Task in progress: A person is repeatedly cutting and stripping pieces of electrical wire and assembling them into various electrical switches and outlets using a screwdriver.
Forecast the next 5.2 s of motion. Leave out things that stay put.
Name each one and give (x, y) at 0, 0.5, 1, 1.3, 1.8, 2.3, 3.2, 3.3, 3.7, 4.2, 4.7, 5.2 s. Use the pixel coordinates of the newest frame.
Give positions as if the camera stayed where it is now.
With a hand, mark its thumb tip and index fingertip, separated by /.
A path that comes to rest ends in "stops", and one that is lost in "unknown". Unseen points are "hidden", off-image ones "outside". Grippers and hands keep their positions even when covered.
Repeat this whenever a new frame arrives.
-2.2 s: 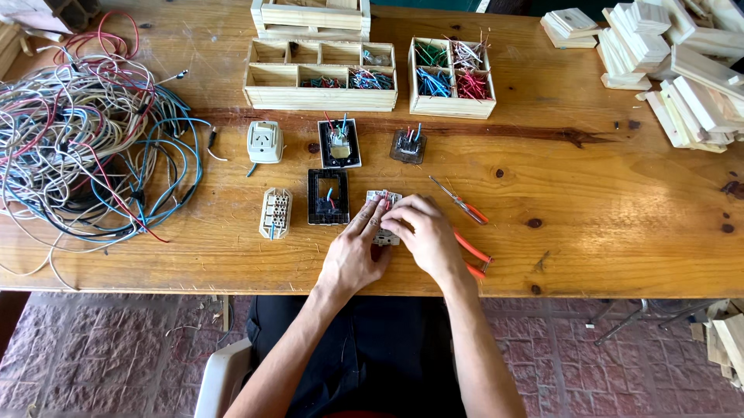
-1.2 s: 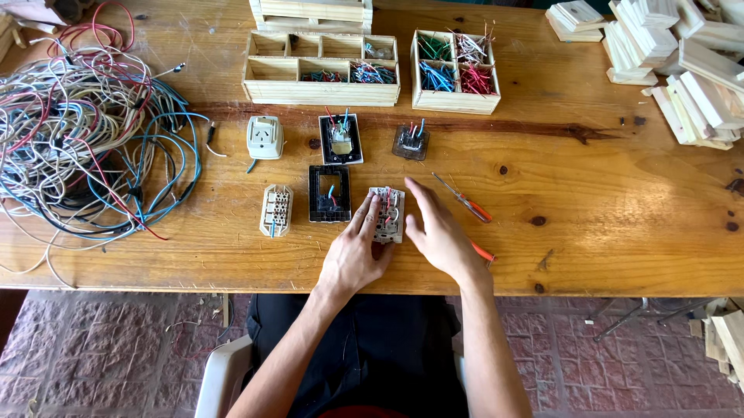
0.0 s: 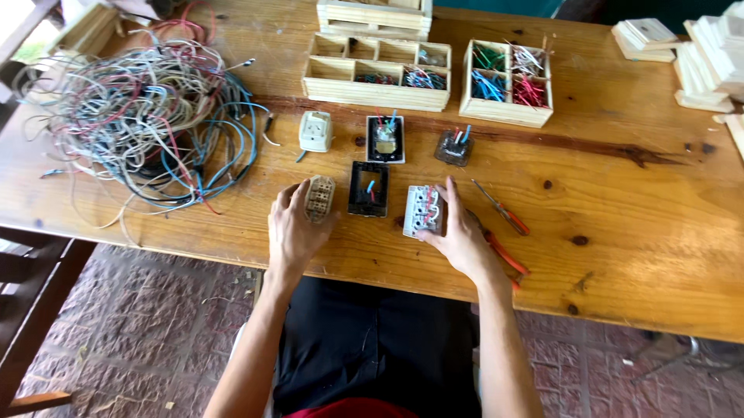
beige switch module with blue wire: (319, 199) (315, 193) (315, 194) (316, 193) (316, 193) (316, 193) (316, 193) (316, 193) (316, 193) (316, 193) (315, 196) (318, 182)
orange-handled cutting shears: (500, 250) (500, 250) (488, 242) (483, 239) (494, 224) (497, 219) (501, 229) stops
orange-handled screwdriver: (508, 215) (508, 215) (508, 215) (508, 215) (508, 215) (508, 215) (508, 215) (508, 215) (508, 215) (500, 197) (484, 191) (411, 205)
left hand: (338, 212)/(308, 177) (328, 200)/(303, 175) (329, 212)/(304, 177) (353, 250)/(342, 262) (357, 247)/(341, 265) (373, 253)/(357, 263) (390, 248)/(374, 259) (390, 247)/(374, 258) (392, 249)/(374, 259) (393, 245)/(376, 255) (333, 201)/(303, 174) (325, 194)/(299, 163)
right hand: (418, 237)/(454, 175) (426, 237)/(455, 179) (444, 247)/(462, 186) (471, 254)/(486, 223) (486, 242)/(493, 215) (482, 228)/(492, 207) (456, 230)/(456, 229) (456, 230)/(456, 229) (459, 229)/(459, 227) (517, 205)/(520, 196) (512, 202)/(518, 191) (455, 229)/(456, 214)

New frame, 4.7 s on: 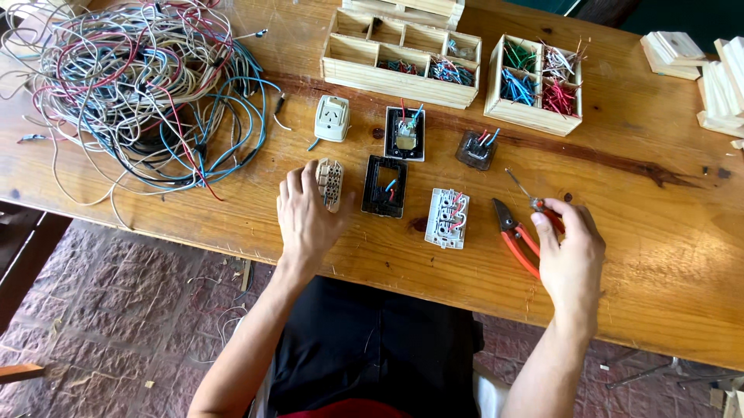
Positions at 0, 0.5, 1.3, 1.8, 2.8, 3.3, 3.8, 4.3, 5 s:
beige switch module with blue wire: (328, 185) (333, 171) (377, 208) (380, 217) (405, 235) stops
orange-handled screwdriver: (542, 209) (520, 242) (494, 247) (522, 239) (626, 225) (636, 236) (599, 227) (598, 225) (640, 223)
left hand: (348, 193)/(318, 161) (343, 186)/(316, 150) (396, 242)/(372, 181) (394, 234)/(380, 194) (420, 259)/(414, 211) (415, 262)/(419, 215) (400, 257)/(409, 215) stops
right hand: (540, 211)/(546, 200) (486, 239)/(487, 222) (447, 272)/(446, 246) (445, 269)/(450, 248) (462, 277)/(474, 272) (452, 277)/(482, 264) (464, 277)/(478, 263) (448, 276)/(461, 265) (484, 271)/(527, 260)

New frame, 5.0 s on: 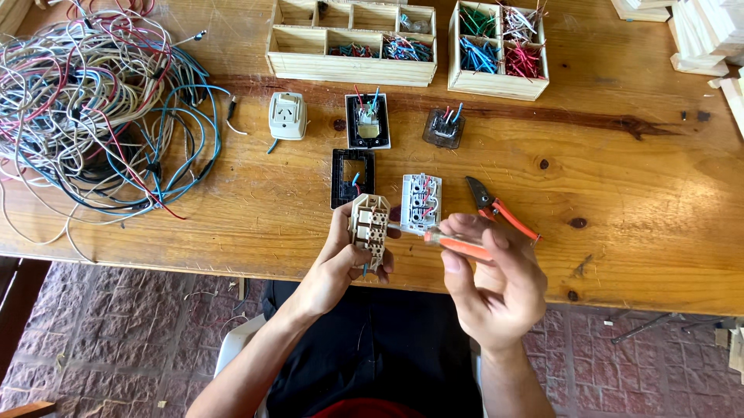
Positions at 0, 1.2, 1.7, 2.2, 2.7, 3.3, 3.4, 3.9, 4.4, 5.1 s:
orange-handled screwdriver: (448, 242) (426, 242) (432, 240) (423, 246) (423, 232) (424, 238) (430, 235) (433, 242) (427, 243) (413, 248)
right hand: (446, 259)/(479, 245) (408, 256)/(435, 229) (439, 251)/(454, 227) (430, 251)/(426, 250) (425, 250)/(439, 220) (418, 258)/(429, 237) (431, 247)/(428, 231) (435, 257)/(450, 228) (440, 258)/(451, 239) (432, 262)/(431, 247)

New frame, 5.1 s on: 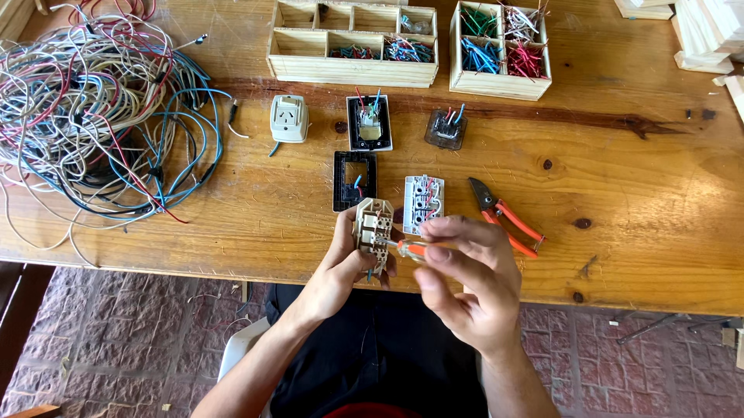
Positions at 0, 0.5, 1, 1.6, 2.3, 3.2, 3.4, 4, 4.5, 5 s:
beige switch module with blue wire: (373, 232) (376, 233) (377, 233) (372, 233) (368, 230) (367, 229) (367, 228) (386, 245) stops
orange-handled screwdriver: (415, 250) (418, 250) (413, 247) (436, 263) (427, 263) (406, 261) (401, 265) (426, 280) (451, 294) (438, 294)
left hand: (375, 255)/(379, 212) (379, 257)/(382, 213) (380, 255)/(382, 213) (369, 254)/(379, 215) (364, 260)/(375, 209) (366, 256)/(371, 211) (367, 252)/(370, 205) (379, 267)/(393, 227) (387, 276)/(399, 228) (382, 276)/(395, 228)
right hand: (434, 263)/(433, 249) (409, 276)/(421, 254) (424, 259)/(432, 240) (442, 273)/(461, 247) (424, 273)/(443, 245) (421, 279)/(423, 261) (398, 289)/(408, 275) (431, 316)/(444, 332) (467, 264)/(449, 286) (442, 313)/(454, 295)

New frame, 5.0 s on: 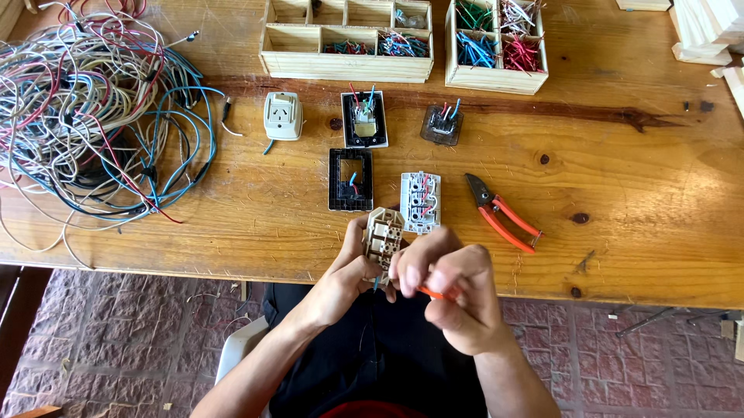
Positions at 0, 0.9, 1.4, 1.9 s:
orange-handled screwdriver: (432, 291) (461, 303) (461, 301) (443, 303)
right hand: (436, 310)/(448, 291) (455, 294)/(431, 301) (500, 298)/(462, 297) (480, 295)/(427, 292)

